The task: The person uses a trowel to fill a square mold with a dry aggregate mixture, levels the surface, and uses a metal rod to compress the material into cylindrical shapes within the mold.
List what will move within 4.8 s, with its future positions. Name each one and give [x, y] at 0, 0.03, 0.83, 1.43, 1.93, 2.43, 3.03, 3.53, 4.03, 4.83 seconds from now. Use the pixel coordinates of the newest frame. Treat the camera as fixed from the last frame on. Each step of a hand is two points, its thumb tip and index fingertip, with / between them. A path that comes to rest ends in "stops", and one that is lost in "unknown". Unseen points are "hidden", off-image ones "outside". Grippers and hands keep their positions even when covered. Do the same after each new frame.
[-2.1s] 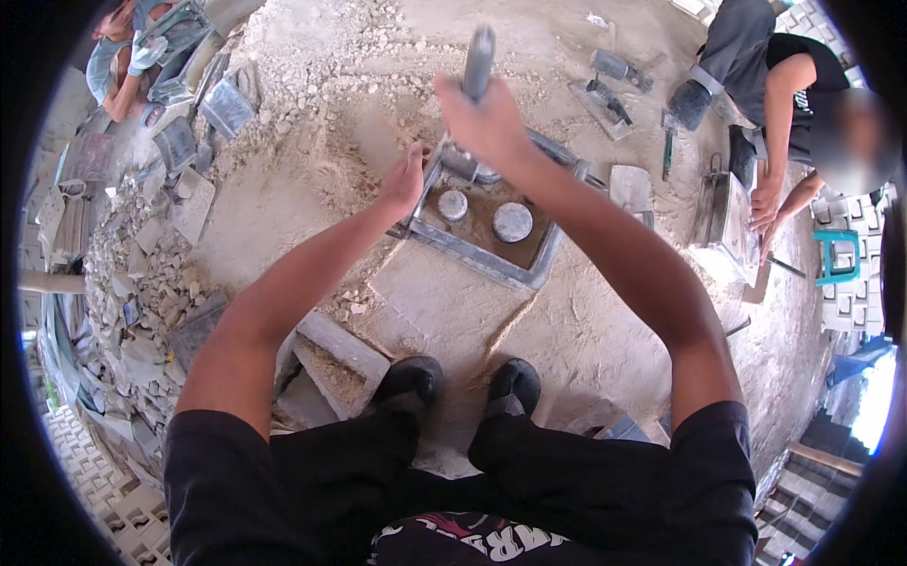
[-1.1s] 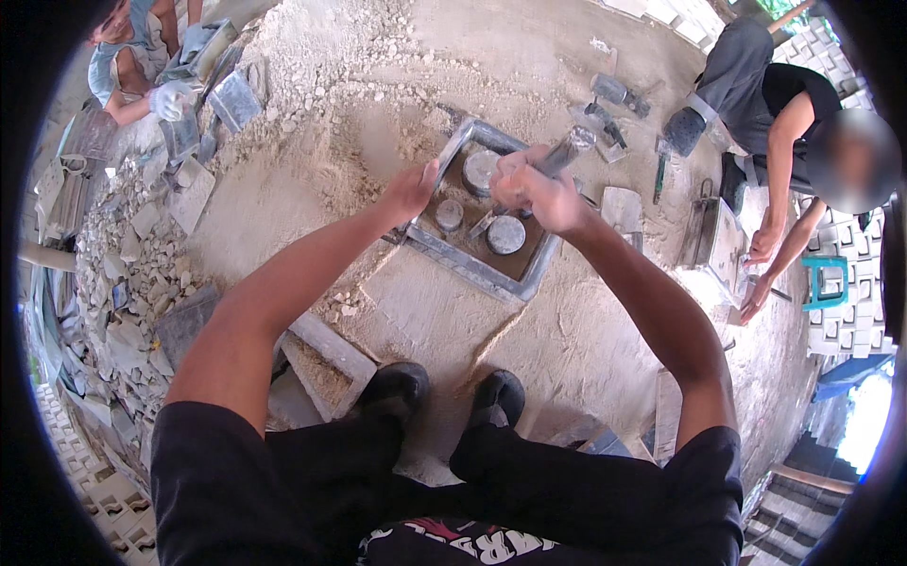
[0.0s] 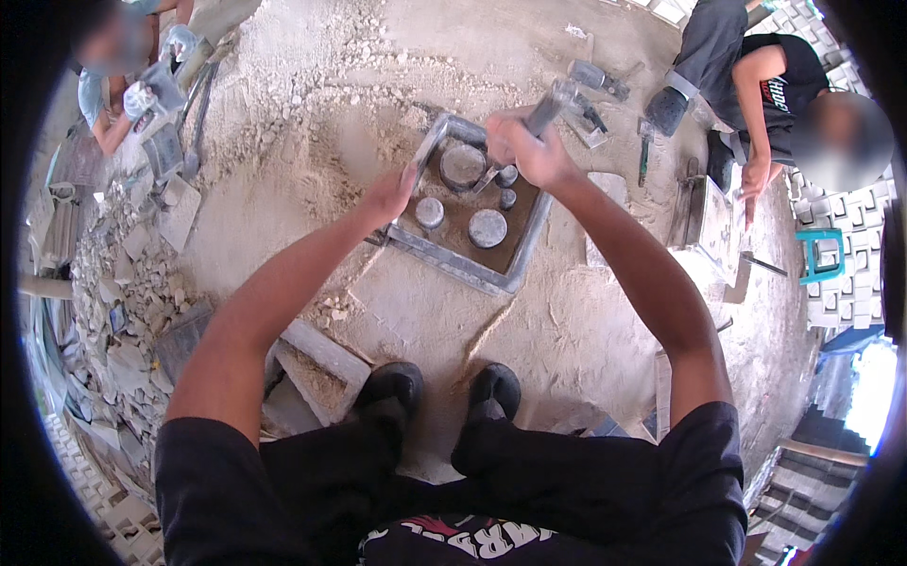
metal rod tamper with flat rectangular head: [522, 139] [530, 146] [543, 87] [549, 99] [597, 259] [580, 275] [564, 260] stops
dark flat-bladed trowel: [429, 112] [429, 112] [429, 112] [429, 112] [429, 112] [429, 112] [429, 112] [429, 112] [429, 112] [463, 109]
left hand: [410, 172]/[406, 184] [416, 170]/[412, 184] [417, 166]/[412, 183] [444, 183]/[433, 145] [508, 202]/[512, 159] [511, 187]/[513, 144] [515, 191]/[521, 150] [492, 179]/[505, 149] [424, 183]/[398, 182] [432, 176]/[395, 165]
right hand: [492, 113]/[508, 144] [496, 113]/[512, 142] [510, 58]/[514, 100] [554, 51]/[532, 93] [582, 190]/[585, 224] [579, 206]/[586, 210] [563, 225]/[573, 219] [555, 157]/[561, 158] [481, 160]/[489, 155] [510, 130]/[504, 114]

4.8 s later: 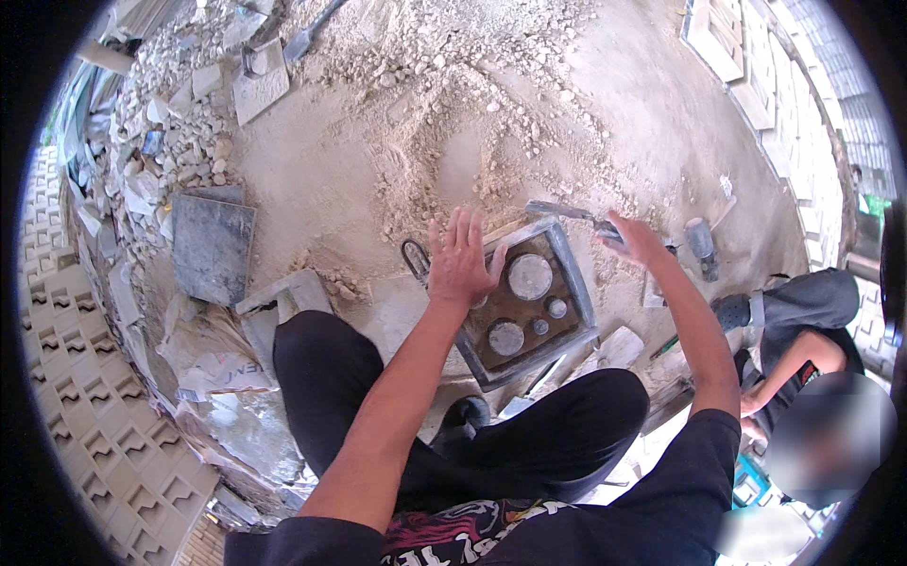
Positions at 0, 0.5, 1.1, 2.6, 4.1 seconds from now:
dark flat-bladed trowel: [574, 214] [528, 211] [510, 191] [359, 330] [372, 312]
left hand: [500, 248]/[478, 211] [510, 249]/[484, 210] [509, 247]/[483, 208] [240, 289]/[235, 260] [258, 217]/[258, 189]
right hand: [598, 239]/[606, 218] [566, 209]/[570, 194] [554, 206]/[557, 193] [382, 327]/[405, 328] [375, 319]/[392, 323]

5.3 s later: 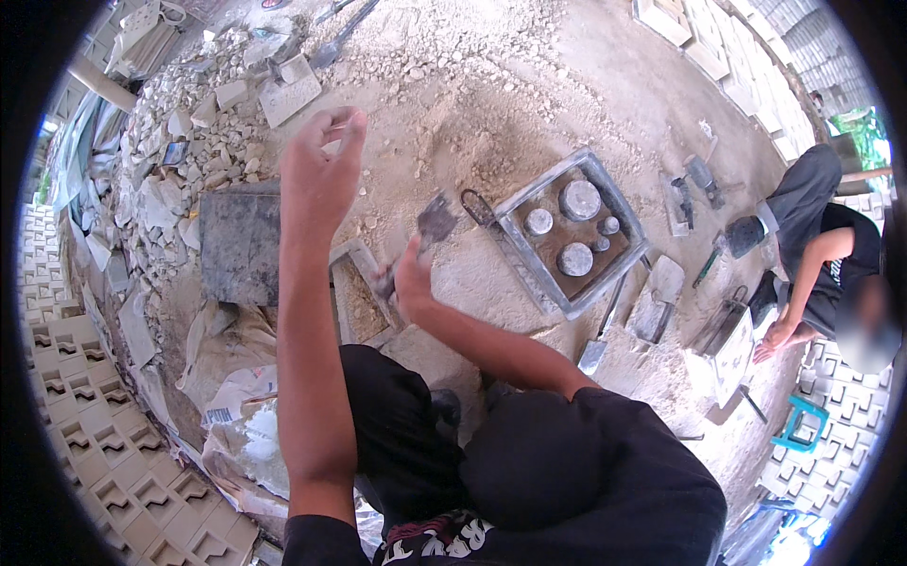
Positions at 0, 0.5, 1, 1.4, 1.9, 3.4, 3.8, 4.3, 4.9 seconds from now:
dark flat-bladed trowel: [432, 228] [459, 155] [542, 161] [529, 175] [548, 155] [610, 85] [542, 75] [496, 6] [449, 31]
left hand: [367, 114]/[355, 112] [367, 107]/[358, 104] [454, 89]/[441, 86] [417, 142]/[408, 139] [536, 177]/[515, 162] [574, 200]/[555, 181] stops
right hand: [419, 233]/[407, 250] [470, 135]/[444, 138] [577, 167]/[572, 152] [566, 169]/[552, 159] [583, 160]/[570, 150] [611, 103]/[619, 111] [554, 84]/[560, 80] [517, 26]/[527, 20] [475, 40]/[480, 40]

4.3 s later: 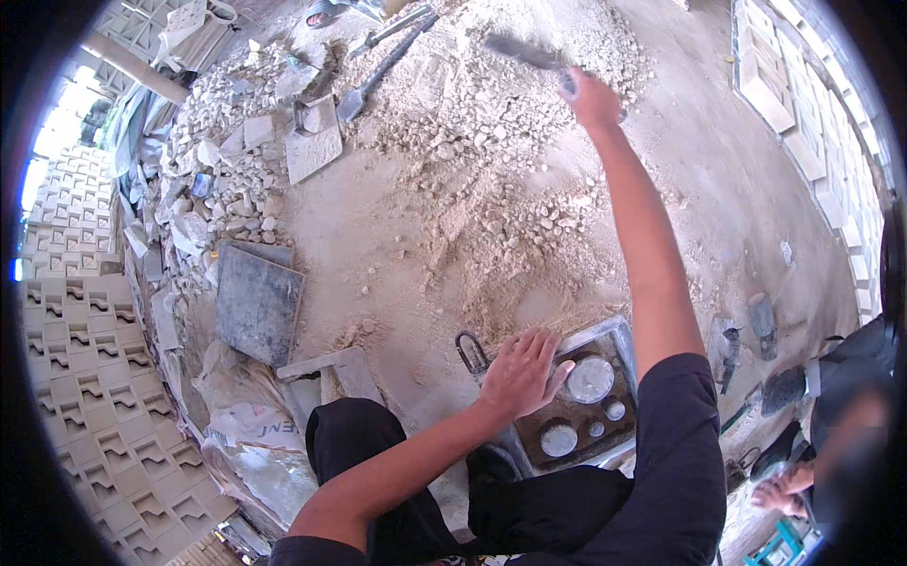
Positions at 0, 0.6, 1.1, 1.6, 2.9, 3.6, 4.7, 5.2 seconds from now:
dark flat-bladed trowel: [536, 58] [476, 86] [472, 131] [504, 178] [501, 222] [547, 210] [593, 184] [586, 182]
right hand: [560, 88]/[575, 79] [508, 102]/[514, 101] [512, 136]/[515, 133] [532, 161]/[531, 154] [540, 231]/[540, 220] [586, 225]/[582, 211] [608, 229]/[616, 215] [599, 217]/[612, 219]

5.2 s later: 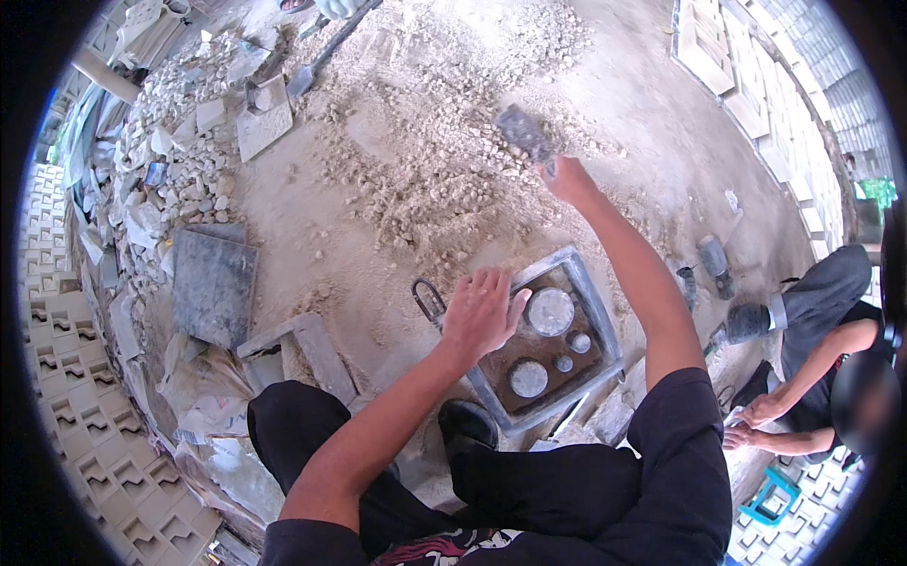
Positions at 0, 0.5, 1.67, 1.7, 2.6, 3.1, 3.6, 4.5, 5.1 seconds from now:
dark flat-bladed trowel: [527, 139] [515, 168] [600, 293] [601, 294] [553, 362] [588, 210] [481, 188] [541, 210] [550, 319]
left hand: [525, 296]/[508, 273] [524, 297]/[511, 271] [583, 269]/[579, 234] [585, 271]/[581, 237] [500, 362]/[527, 333] [499, 256]/[486, 236] [426, 187]/[400, 171] [460, 148]/[489, 148] [522, 306]/[520, 270]
right hand: [542, 170]/[555, 172] [516, 197]/[528, 193] [599, 333]/[612, 328] [599, 333]/[611, 329] [553, 404]/[571, 395] [597, 250]/[617, 248] [489, 196]/[508, 198] [553, 234]/[579, 244] [564, 344]/[579, 341]

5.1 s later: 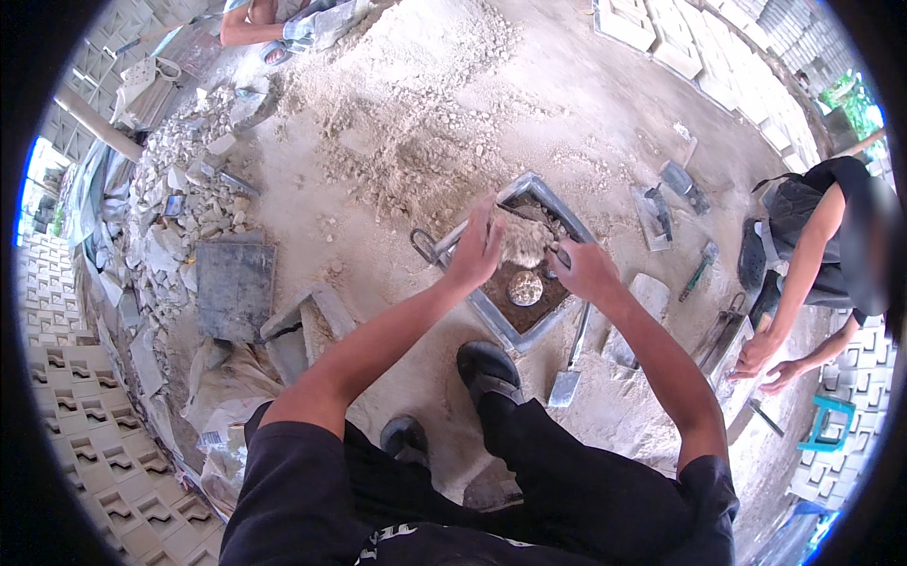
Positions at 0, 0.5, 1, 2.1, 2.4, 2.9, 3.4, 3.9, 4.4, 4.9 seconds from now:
dark flat-bladed trowel: [533, 239] [566, 255] [578, 247] [543, 143] [511, 129] [441, 112] [440, 169] [458, 160] [514, 223] [552, 197]
left hand: [501, 222]/[495, 199] [532, 268]/[520, 226] [533, 285]/[542, 248] [472, 183]/[446, 162] [398, 178]/[369, 175] [400, 187]/[369, 186] [398, 184]/[378, 186] [409, 153]/[408, 152] [468, 194]/[470, 199] [525, 243]/[504, 206]
right hand: [551, 256]/[567, 256] [581, 286]/[598, 291] [588, 283]/[600, 284] [560, 168]/[575, 176] [527, 139]/[541, 144] [451, 123]/[460, 123] [456, 170]/[465, 168] [476, 162]/[490, 165] [539, 227]/[551, 230] [577, 220]/[587, 224]

